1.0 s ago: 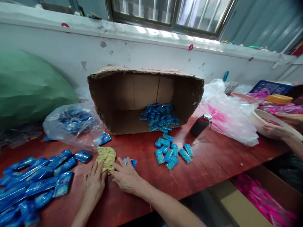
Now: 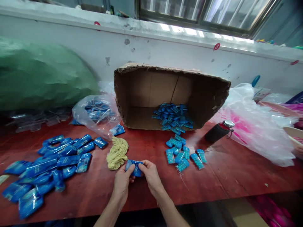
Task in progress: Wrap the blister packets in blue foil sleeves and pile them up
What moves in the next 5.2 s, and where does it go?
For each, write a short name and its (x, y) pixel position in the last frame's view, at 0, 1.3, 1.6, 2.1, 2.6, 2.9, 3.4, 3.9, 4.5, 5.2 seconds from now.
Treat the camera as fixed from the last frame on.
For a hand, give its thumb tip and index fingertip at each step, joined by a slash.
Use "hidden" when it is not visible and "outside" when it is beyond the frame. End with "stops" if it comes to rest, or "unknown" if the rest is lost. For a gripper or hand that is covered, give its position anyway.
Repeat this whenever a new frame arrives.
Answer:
blue foil sleeve: (134, 168) (131, 173) (133, 172) (133, 170) (133, 172) (133, 167) (129, 174) (134, 174) (100, 168) hidden
teal blister packet: (170, 156) (149, 152) (147, 161) (144, 166) (140, 172) (136, 171) (131, 179) (135, 177) (101, 169) hidden
left hand: (134, 164)/(133, 166) (129, 170)/(130, 176) (129, 168)/(132, 175) (129, 168)/(131, 173) (130, 166)/(132, 169) (127, 164)/(130, 168) (129, 170)/(135, 166) (136, 173)/(140, 169) (105, 166)/(107, 161) (120, 162)/(118, 151)
right hand: (138, 164)/(138, 166) (151, 158)/(147, 149) (149, 164)/(149, 149) (145, 171)/(148, 159) (145, 172)/(143, 165) (140, 179)/(141, 170) (138, 184)/(140, 163) (140, 180)/(140, 164) (135, 171)/(132, 160) (119, 158)/(112, 152)

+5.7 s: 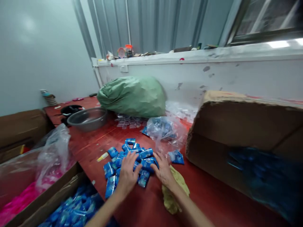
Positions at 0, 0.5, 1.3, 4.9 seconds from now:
pile of blue foil-wrapped packets: (130, 164) (132, 167) outside hidden
left hand: (140, 167)/(141, 155) (135, 150)/(136, 146) (69, 198)/(73, 193) (173, 159)/(172, 153)
right hand: (152, 165)/(152, 154) (141, 178)/(145, 166) outside/(86, 208) (188, 172)/(185, 168)

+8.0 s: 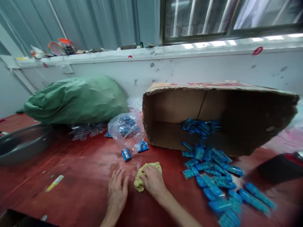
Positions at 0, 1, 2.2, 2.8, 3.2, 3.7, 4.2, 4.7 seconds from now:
yellow cloth: (146, 176) (147, 177) (152, 172) (141, 171) stops
blue foil sleeve: hidden (140, 146) (141, 150) (162, 175) (160, 183) (157, 187) (158, 188) (156, 181)
small stack of blue foil sleeves: hidden (141, 145) (141, 149) (161, 174) (159, 179) (156, 183) (158, 185) (155, 178)
left hand: (127, 179)/(127, 170) (129, 163)/(130, 158) (151, 180)/(152, 169) (159, 172)/(160, 175) (160, 177)/(161, 178) (156, 181)/(158, 180) stops
right hand: (143, 175)/(144, 177) (147, 151)/(142, 149) (146, 149)/(144, 149) (166, 174)/(165, 176) (164, 178)/(159, 177) (160, 177)/(158, 180) (161, 178)/(158, 180) (158, 180)/(156, 177)

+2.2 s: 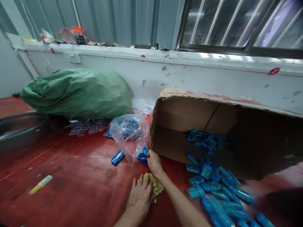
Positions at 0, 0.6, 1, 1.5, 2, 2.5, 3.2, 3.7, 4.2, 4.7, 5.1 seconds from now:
yellow cloth: (153, 186) (144, 185) (144, 185) (144, 185) (144, 185) (144, 185) (144, 185) (144, 185) (144, 185) (144, 185) (146, 179)
blue foil sleeve: (143, 158) (168, 195) (165, 204) (161, 208) (162, 210) (160, 201) (162, 206) (164, 213) (167, 203) (165, 192) (162, 184)
small stack of blue foil sleeves: (143, 156) (166, 192) (163, 198) (159, 202) (161, 205) (158, 196) (160, 197) (163, 202) (166, 192) (164, 183) (162, 181)
left hand: (151, 195)/(153, 181) (165, 190)/(164, 193) (165, 197)/(165, 196) (160, 200)/(161, 199) (159, 199)/(159, 200) (161, 199)/(160, 200) (157, 191)/(156, 201) (161, 192)/(160, 196) (165, 194)/(162, 190) (162, 193)/(159, 174) (143, 188)/(142, 175)
right hand: (149, 158)/(146, 157) (172, 194)/(172, 196) (170, 199)/(164, 197) (166, 197)/(163, 200) (167, 198)/(163, 200) (164, 201)/(160, 196) (168, 194)/(166, 191) (167, 207)/(164, 195) (171, 199)/(170, 186) (170, 192)/(165, 175) (157, 190)/(152, 184)

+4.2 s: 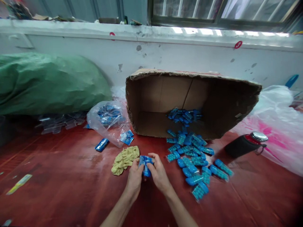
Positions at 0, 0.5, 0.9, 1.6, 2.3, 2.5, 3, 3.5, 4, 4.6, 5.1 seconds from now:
blue foil sleeve: (147, 168) (147, 162) (143, 157) (145, 167) (140, 175) (141, 178) (143, 174) (147, 180) (142, 181) (141, 180) (141, 178)
small stack of blue foil sleeves: (146, 161) (147, 156) (144, 154) (144, 158) stops
teal blister packet: (200, 192) (200, 192) (200, 192) (200, 192) (200, 192) (200, 192) (200, 192) (196, 186) (171, 182) (164, 178) (156, 183)
left hand: (145, 162)/(143, 160) (144, 163)/(141, 150) (127, 163)/(126, 154) (118, 164)/(122, 158) (145, 173)/(143, 175) (145, 175)/(143, 178) (149, 173)/(146, 175) (147, 176)/(145, 181) (140, 180)/(139, 184) (137, 176)/(137, 184) (138, 175)/(138, 182)
right hand: (149, 165)/(148, 156) (152, 161)/(147, 149) (139, 162)/(135, 159) (152, 164)/(150, 166) (147, 175)/(146, 168) (147, 174)/(145, 178) (151, 172)/(150, 180) (189, 182)/(190, 177) (172, 177)/(177, 167) (168, 173)/(170, 174) (158, 178)/(163, 179)

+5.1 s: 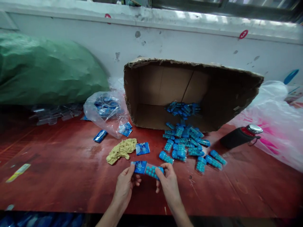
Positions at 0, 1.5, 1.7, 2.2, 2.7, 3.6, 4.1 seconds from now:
blue foil sleeve: (139, 167) (137, 166) (136, 166) (140, 166) (145, 170) (146, 174) (146, 176)
teal blister packet: (154, 172) (148, 174) (151, 171) (151, 171) (149, 173) (147, 179) (148, 179)
left hand: (137, 164)/(137, 171) (137, 163)/(136, 164) (135, 163)/(135, 163) (139, 162)/(138, 163) (140, 165)/(141, 166) (144, 172)/(149, 168) (145, 171)/(148, 171)
right hand: (156, 167)/(161, 168) (150, 175)/(153, 172) (154, 172)/(157, 171) (153, 171)/(155, 170) (149, 173)/(152, 169) (145, 190)/(151, 163) (147, 183)/(147, 170)

